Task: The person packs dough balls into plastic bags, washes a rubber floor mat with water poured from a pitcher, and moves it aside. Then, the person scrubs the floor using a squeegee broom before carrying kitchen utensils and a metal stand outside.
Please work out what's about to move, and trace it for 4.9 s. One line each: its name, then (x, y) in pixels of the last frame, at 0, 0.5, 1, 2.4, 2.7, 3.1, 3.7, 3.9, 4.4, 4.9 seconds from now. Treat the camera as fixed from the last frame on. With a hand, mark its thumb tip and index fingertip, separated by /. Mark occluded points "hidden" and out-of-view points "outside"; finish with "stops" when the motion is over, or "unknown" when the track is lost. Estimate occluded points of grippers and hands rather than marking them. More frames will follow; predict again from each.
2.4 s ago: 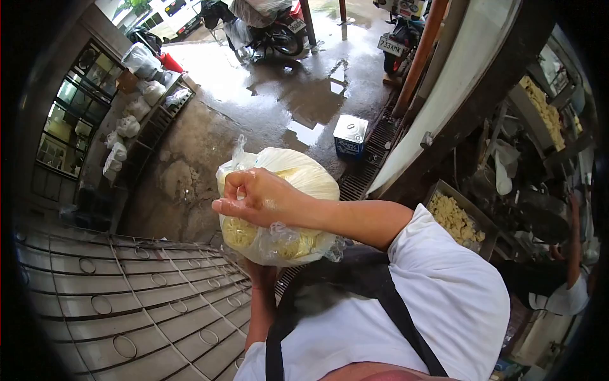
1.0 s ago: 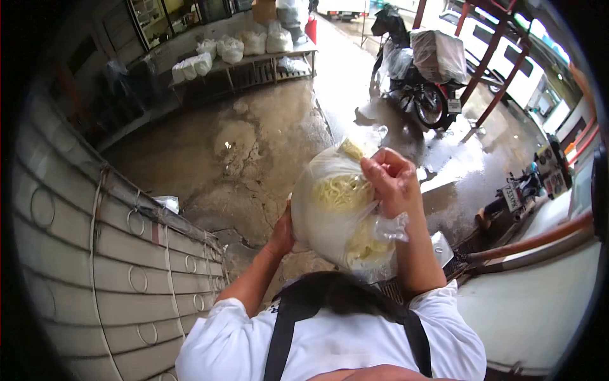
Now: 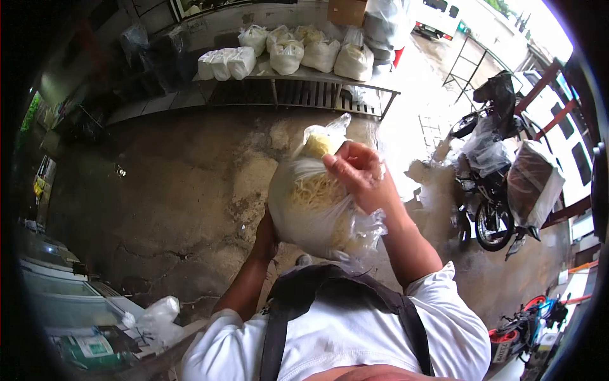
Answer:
large plastic bag of noodle packs: (319, 202) (301, 62) (269, 27) (222, 21) (229, 31) (232, 31) hidden hidden hidden hidden
left hand: (268, 204)/(284, 198) (266, 85)/(277, 88) (247, 48)/(254, 53) (212, 34)/(217, 37) (220, 31)/(223, 37) (223, 32)/(225, 37) (284, 37)/(287, 43) (281, 59)/(288, 68) (271, 175)/(271, 195) (272, 319)/(273, 327)
right hand: (327, 158)/(336, 172) (301, 22)/(309, 29) outside/(271, 3) (217, 12)/(219, 12) (228, 31)/(231, 30) (234, 23)/(236, 23) (272, 49)/(278, 53) (271, 70)/(278, 75) (232, 178)/(234, 187) (242, 326)/(248, 334)

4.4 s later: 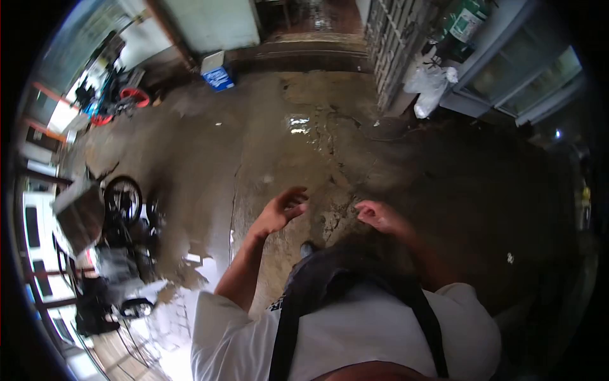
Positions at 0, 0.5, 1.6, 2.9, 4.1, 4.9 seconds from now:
left hand: (306, 208)/(306, 190) (302, 84)/(303, 81) outside outside outside outside
right hand: (361, 218)/(358, 208) (325, 71)/(322, 68) outside outside outside outside

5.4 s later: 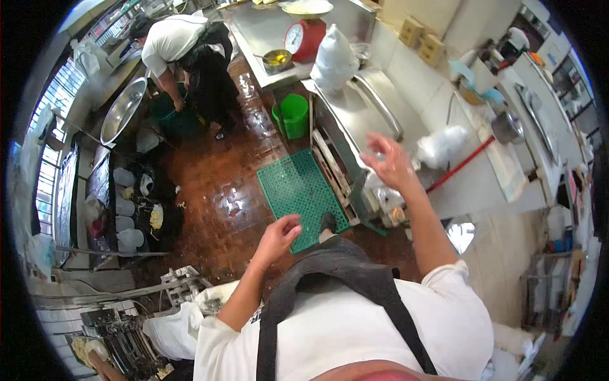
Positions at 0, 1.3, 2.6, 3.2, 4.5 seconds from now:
filled white tied bag: (334, 61) (385, 104) (437, 181) (440, 225) (440, 225)
left hand: (299, 229)/(297, 219) (265, 150)/(267, 146) (333, 267)/(326, 256) (304, 351)/(300, 341) (306, 354)/(303, 344)
right hand: (362, 158)/(370, 136) (394, 58)/(407, 60) (435, 176)/(438, 156) (373, 337)/(365, 320) (381, 353)/(377, 338)

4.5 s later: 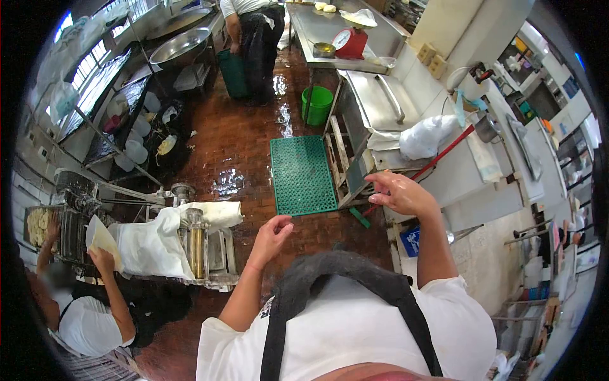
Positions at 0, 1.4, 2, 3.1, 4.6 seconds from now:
left hand: (289, 226)/(289, 219) (300, 227)/(297, 219) (304, 225)/(303, 217) (309, 223)/(307, 216) (283, 117)/(283, 116)
right hand: (373, 200)/(370, 179) (377, 201)/(375, 183) (382, 200)/(379, 181) (385, 200)/(382, 182) (335, 98)/(333, 92)

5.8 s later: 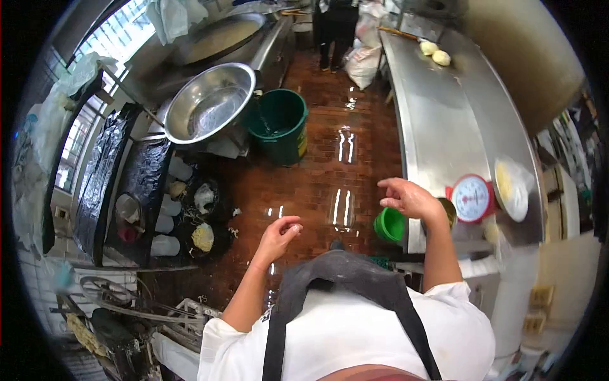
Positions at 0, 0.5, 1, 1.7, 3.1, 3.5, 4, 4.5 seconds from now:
white plastic carrier bag: hidden hidden hidden (181, 13) (181, 18) (228, 43) (282, 41) (335, 33)
left hand: (298, 226)/(299, 220) (245, 155)/(246, 153) (222, 88)/(222, 87) (194, 27)/(181, 22) (206, 34)/(206, 30) (220, 40)/(220, 40) (272, 30)/(273, 34) (330, 25)/(327, 29)
right hand: (384, 203)/(385, 185) (259, 94)/(255, 86) (189, 37)/(190, 34) (189, 13)/(190, 14) (182, 20)/(181, 16) (232, 43)/(230, 40) (296, 32)/(296, 34) (345, 33)/(343, 34)

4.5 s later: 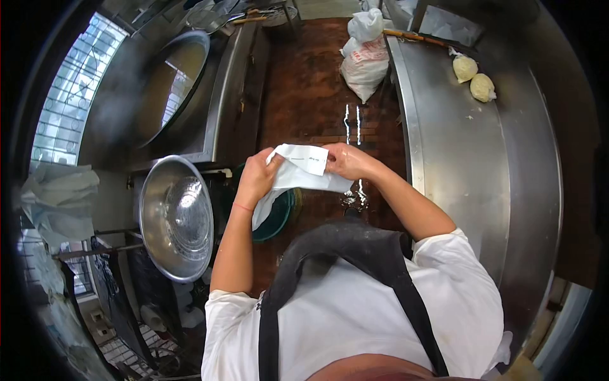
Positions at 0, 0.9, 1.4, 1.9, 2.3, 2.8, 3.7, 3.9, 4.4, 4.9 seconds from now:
white plastic carrier bag: (297, 171) (318, 77) (346, 43) (366, 23) (399, 27) (415, 39) (440, 48) (453, 45) (438, 43) (445, 33)
small pack of yellow noodles: (464, 68) (464, 68) (464, 68) (469, 70) (447, 79) (424, 76) (417, 84) (417, 84) (417, 84) (425, 69)
small pack of yellow noodles: (482, 88) (482, 88) (482, 88) (482, 88) (482, 88) (482, 88) (477, 86) (474, 85) (449, 45) (448, 36)
left hand: (282, 155)/(279, 158) (305, 67)/(310, 66) (353, 29)/(352, 26) (361, 14)/(358, 19) (390, 8)/(390, 20) (424, 27)/(426, 39) (439, 35)/(438, 38) (459, 31)/(459, 38) (450, 29)/(452, 36) (466, 22)/(464, 26)
right hand: (319, 166)/(315, 160) (332, 68)/(336, 77) (365, 46)/(367, 43) (455, 53)/(460, 50) (468, 55)/(465, 58) (465, 46)/(459, 45) (483, 85)/(480, 91) (486, 87)/(479, 92) (447, 65)/(455, 70) (448, 56)/(449, 56)

